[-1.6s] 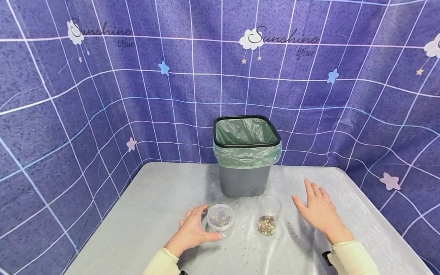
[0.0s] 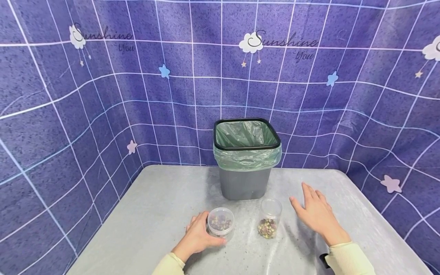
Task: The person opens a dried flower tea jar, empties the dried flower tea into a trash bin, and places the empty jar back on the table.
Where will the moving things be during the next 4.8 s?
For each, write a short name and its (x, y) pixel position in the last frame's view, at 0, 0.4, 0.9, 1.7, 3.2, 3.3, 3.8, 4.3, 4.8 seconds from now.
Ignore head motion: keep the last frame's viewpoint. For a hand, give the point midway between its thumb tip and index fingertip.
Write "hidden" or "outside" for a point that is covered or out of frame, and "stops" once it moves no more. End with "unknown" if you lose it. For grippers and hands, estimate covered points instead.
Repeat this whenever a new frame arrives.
clear plastic jar of dried flower tea: (221, 226) (220, 225) (217, 219) (207, 195) (207, 167) (207, 166) (206, 164) (213, 164) (224, 168)
translucent round screw lid: (221, 218) (220, 217) (219, 212) (208, 186) (211, 158) (210, 156) (210, 154) (220, 156) (234, 163)
left hand: (215, 228) (215, 228) (212, 221) (202, 198) (203, 169) (203, 167) (204, 166) (210, 166) (221, 169)
right hand: (293, 190) (292, 188) (293, 184) (292, 175) (281, 159) (280, 158) (275, 158) (274, 159) (265, 162)

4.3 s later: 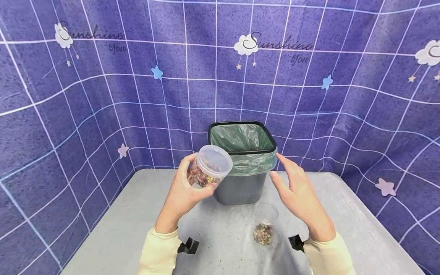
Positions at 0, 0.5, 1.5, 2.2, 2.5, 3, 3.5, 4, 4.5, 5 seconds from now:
clear plastic jar of dried flower tea: (208, 169) (219, 173) (237, 186) (238, 192) stops
translucent round screw lid: (215, 160) (230, 168) (249, 185) (250, 189) stops
left hand: (204, 171) (216, 174) (232, 188) (236, 194) stops
right hand: (270, 163) (262, 166) (245, 174) (241, 179) (241, 180) (241, 181) (239, 182) stops

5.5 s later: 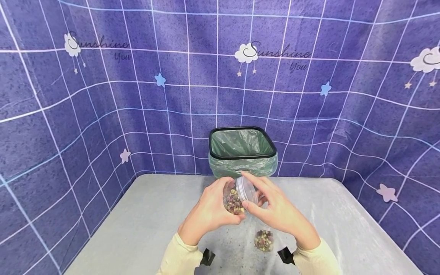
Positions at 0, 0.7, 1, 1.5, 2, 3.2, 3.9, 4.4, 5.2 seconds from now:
right hand: (238, 187) (239, 190) (239, 192) (240, 193) (241, 194) (242, 199) (243, 201) (244, 201) (240, 185)

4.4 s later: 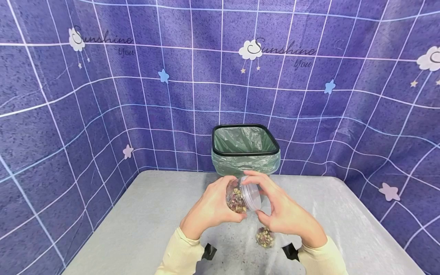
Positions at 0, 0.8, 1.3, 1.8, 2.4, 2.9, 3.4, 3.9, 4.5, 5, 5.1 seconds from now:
right hand: (247, 198) (243, 182) (246, 179) (244, 181) (243, 183) (243, 184) (242, 184) (242, 185) stops

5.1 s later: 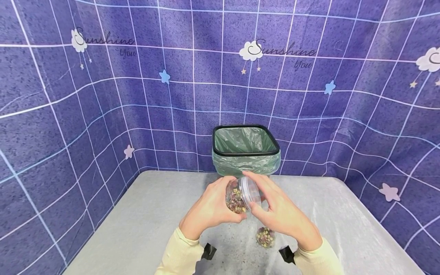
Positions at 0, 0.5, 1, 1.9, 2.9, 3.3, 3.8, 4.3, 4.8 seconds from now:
right hand: (242, 187) (242, 189) (243, 191) (244, 194) (244, 196) (244, 197) (244, 198) (245, 198) (241, 191)

